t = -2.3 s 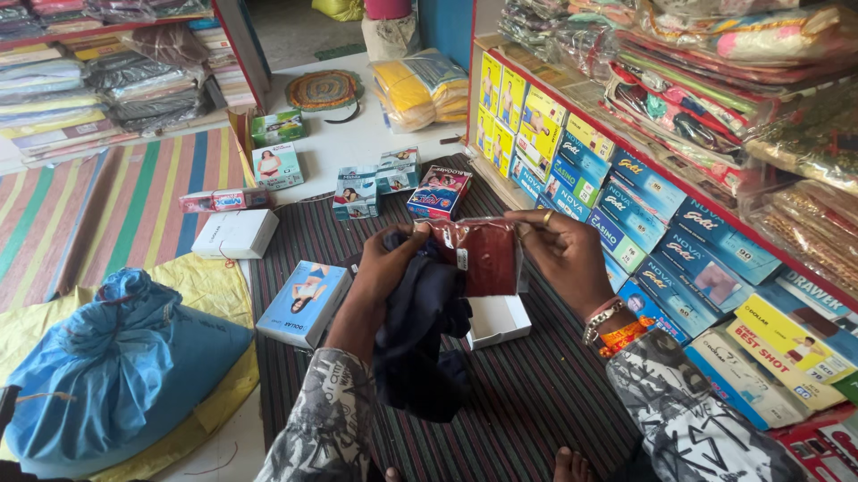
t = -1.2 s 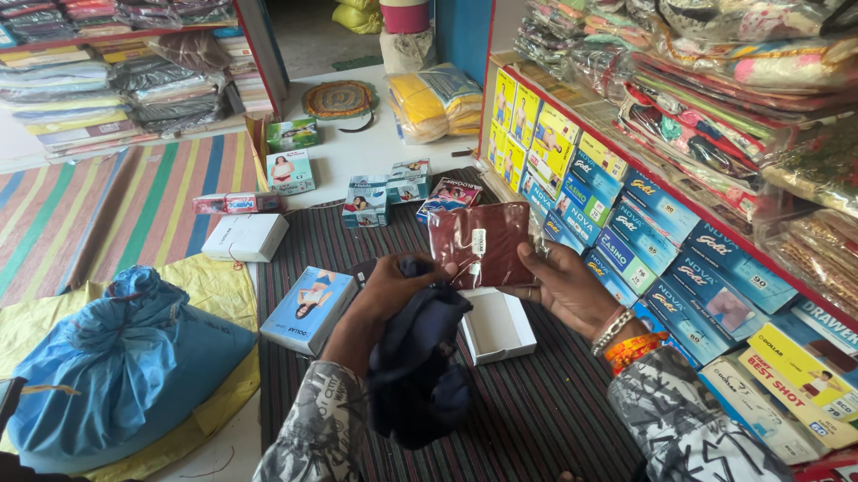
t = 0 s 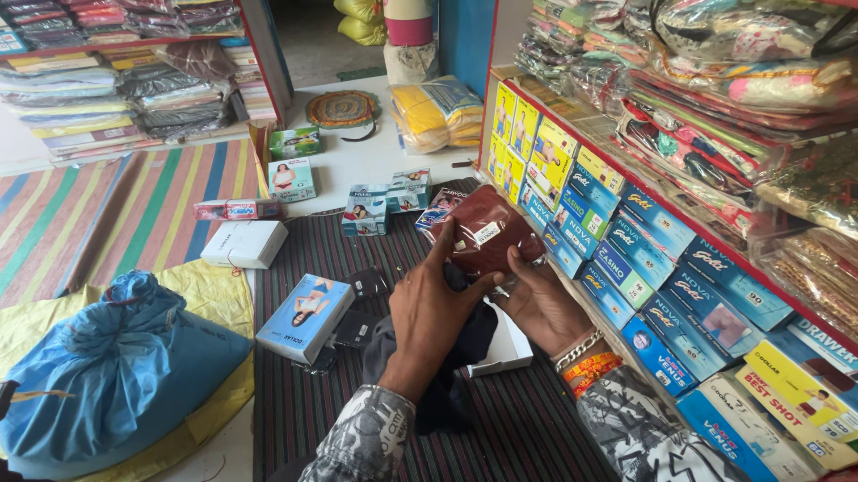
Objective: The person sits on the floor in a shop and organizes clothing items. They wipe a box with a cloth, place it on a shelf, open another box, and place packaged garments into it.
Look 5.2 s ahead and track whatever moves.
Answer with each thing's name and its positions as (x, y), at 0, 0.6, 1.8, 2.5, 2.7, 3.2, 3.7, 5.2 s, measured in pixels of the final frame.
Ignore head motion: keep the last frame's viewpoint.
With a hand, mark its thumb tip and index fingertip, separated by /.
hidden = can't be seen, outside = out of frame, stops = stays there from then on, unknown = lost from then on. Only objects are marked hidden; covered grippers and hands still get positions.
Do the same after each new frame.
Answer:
maroon garment in clear plastic packet: (491, 233) (489, 231) (500, 332) (502, 333) (497, 327) (470, 280) (475, 283) hidden
dark navy cloth: (442, 355) (443, 340) (422, 377) (422, 380) (421, 377) (412, 366) (407, 372) (450, 303)
left hand: (500, 283)/(446, 220) (454, 235)/(447, 234) (485, 314)/(470, 295) (487, 336)/(475, 285) (483, 322)/(467, 263) (457, 287)/(446, 238) (458, 318)/(443, 261) (427, 227)/(430, 222)
right hand: (513, 254)/(497, 232) (507, 264)/(504, 232) (486, 265)/(482, 268) (485, 273)/(471, 260) (484, 268)/(474, 264) (469, 319)/(476, 250) (482, 310)/(478, 262) (481, 269)/(473, 256)

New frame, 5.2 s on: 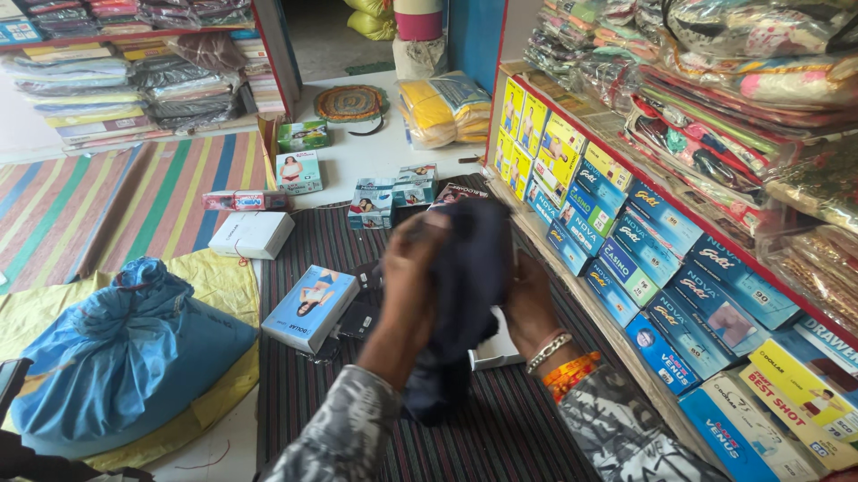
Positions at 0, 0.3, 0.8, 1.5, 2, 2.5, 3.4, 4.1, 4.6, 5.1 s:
maroon garment in clear plastic packet: hidden hidden (474, 255) (475, 273) (476, 286) (492, 258) hidden hidden (469, 273) (465, 251)
dark navy cloth: (459, 295) (482, 312) (428, 315) (492, 300) (443, 346) (452, 328) (443, 337) (465, 351) (447, 355) (428, 323)
left hand: (437, 218)/(440, 213) (489, 260)/(484, 219) (391, 219)/(387, 218) (527, 277)/(523, 246) (455, 226)/(448, 227) (472, 221)/(444, 212) (480, 249)/(473, 233) (484, 251)/(462, 235) (447, 219)/(441, 230) (355, 212)/(392, 204)
right hand: (489, 262)/(481, 250) (485, 264)/(468, 248) (489, 278)/(473, 257) (504, 261)/(500, 246) (460, 301)/(464, 269) (478, 264)/(475, 247) (475, 283)/(476, 271) (473, 278)/(464, 271) (460, 290)/(453, 286) (499, 259)/(469, 236)

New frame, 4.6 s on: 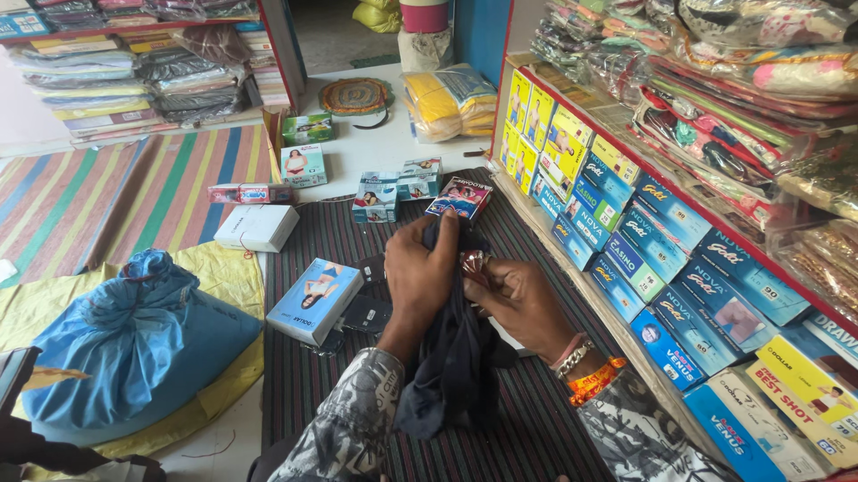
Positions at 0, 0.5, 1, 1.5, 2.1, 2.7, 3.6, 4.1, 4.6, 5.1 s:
maroon garment in clear plastic packet: (475, 268) (471, 245) (484, 255) (495, 267) (531, 233) (515, 244) (491, 261) (486, 245) (510, 238) (521, 232)
dark navy cloth: (452, 351) (431, 318) (448, 344) (438, 345) (465, 341) (486, 344) (450, 319) (456, 325) (478, 285) (477, 339)
left hand: (452, 212)/(447, 224) (360, 205)/(397, 198) (452, 221)/(484, 242) (482, 272)/(470, 257) (511, 278)/(499, 245) (504, 236)/(487, 198) (430, 217)/(422, 206) (417, 225)/(438, 230) (488, 249)/(460, 222) (433, 233)/(468, 230)
right hand: (465, 285)/(458, 280) (506, 254)/(475, 230) (507, 248)/(502, 232) (508, 264)/(499, 242) (524, 239)/(500, 226) (510, 240)/(479, 224) (482, 281)/(513, 213) (482, 265)/(501, 209) (494, 249)/(492, 225) (559, 221)/(530, 195)

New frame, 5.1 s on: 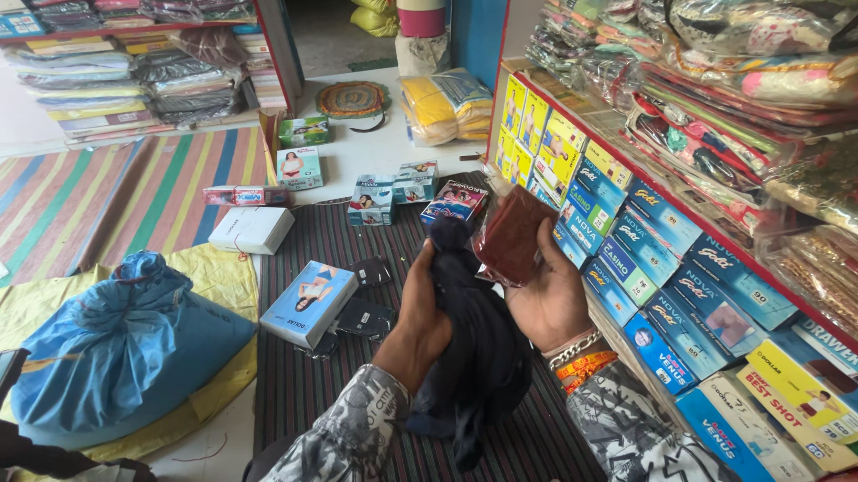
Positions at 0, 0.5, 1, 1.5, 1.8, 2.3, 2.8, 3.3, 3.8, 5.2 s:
maroon garment in clear plastic packet: (513, 236) (506, 249) (512, 257) (526, 251) (546, 253) (524, 252) (494, 250) (517, 253) (501, 257) (503, 296)
dark navy cloth: (469, 341) (454, 358) (465, 334) (465, 362) (474, 361) (473, 321) (452, 365) (419, 406) stops
left hand: (427, 236)/(462, 233) (474, 247)/(483, 273) (470, 237)/(472, 230) (509, 278)/(512, 265) (516, 305)/(521, 300) (504, 250)/(470, 220) (433, 233)/(431, 249) (437, 277)/(416, 258) (489, 296)/(485, 239) (482, 299)/(489, 284)
right hand: (551, 225)/(523, 199) (531, 231)/(506, 217) (535, 232)/(501, 223) (545, 241)/(505, 231) (565, 240)/(524, 227) (497, 256)/(481, 235) (525, 235)/(488, 220) (544, 241)/(537, 224) (515, 258)/(510, 242) (510, 319)/(503, 277)

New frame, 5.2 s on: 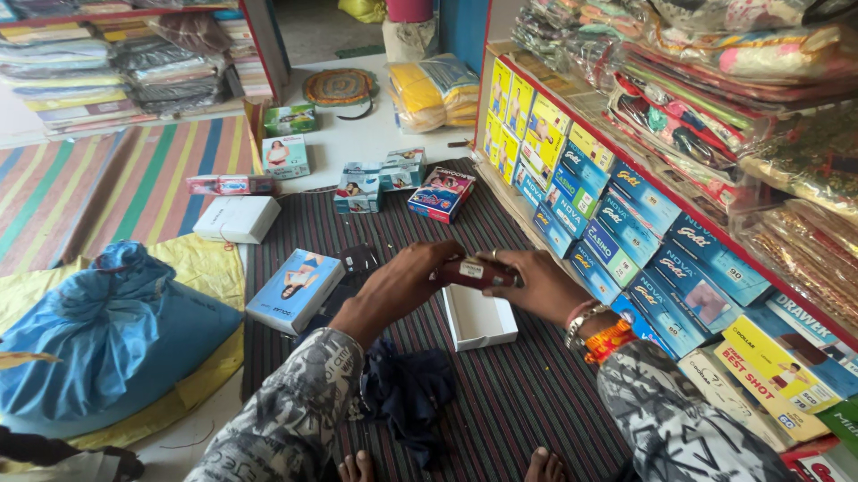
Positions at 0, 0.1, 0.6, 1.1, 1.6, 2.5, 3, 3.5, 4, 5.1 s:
maroon garment in clear plastic packet: (476, 273) (477, 265) (479, 237) (455, 258) (449, 265) (451, 272) (450, 270) hidden hidden (460, 285)
dark navy cloth: (406, 392) (406, 392) (406, 392) (406, 392) (406, 392) (406, 392) (406, 392) (406, 392) (406, 392) (377, 371)
left hand: (455, 276)/(462, 261) (457, 276)/(464, 257) (450, 232)/(425, 210) (453, 252)/(432, 248) (453, 260)/(438, 255) (442, 280)/(437, 267) (448, 273)/(441, 265) (454, 265)/(463, 254) (421, 275)/(434, 269) (339, 325)/(340, 301)
right hand: (484, 295)/(478, 255) (486, 282)/(484, 256) (479, 254)/(497, 253) (464, 272)/(474, 263) (489, 276)/(484, 274) (450, 289)/(456, 283) (466, 277)/(471, 276) (479, 241)/(453, 259) (422, 302)/(423, 286) (377, 316)/(374, 300)

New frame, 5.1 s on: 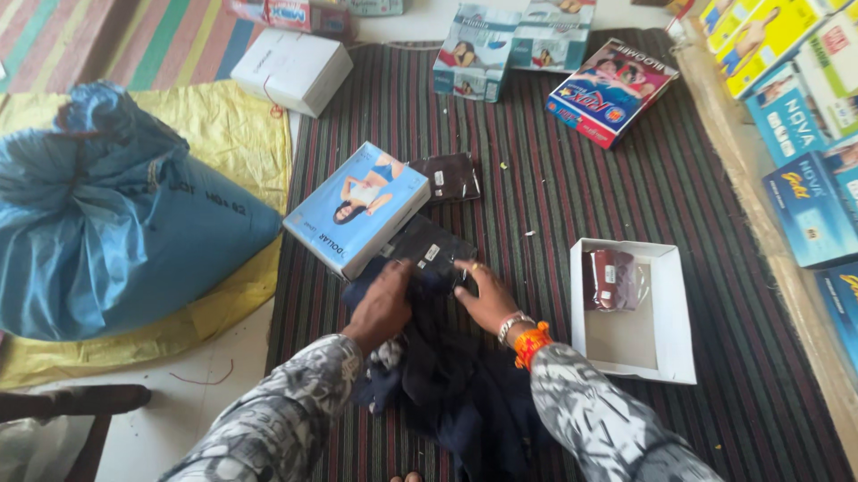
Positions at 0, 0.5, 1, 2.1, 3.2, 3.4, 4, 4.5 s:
dark navy cloth: (442, 375) (442, 358) (469, 332) (796, 466) (682, 355) (550, 361) outside (583, 391)
black garment in clear plastic packet: (432, 253) (447, 248) (578, 235) hidden hidden hidden hidden hidden
left hand: (403, 296)/(410, 262) (388, 284)/(376, 268) (387, 164)/(424, 173) unknown
right hand: (457, 291)/(459, 263) (446, 274)/(466, 265) (596, 265)/(601, 216) unknown

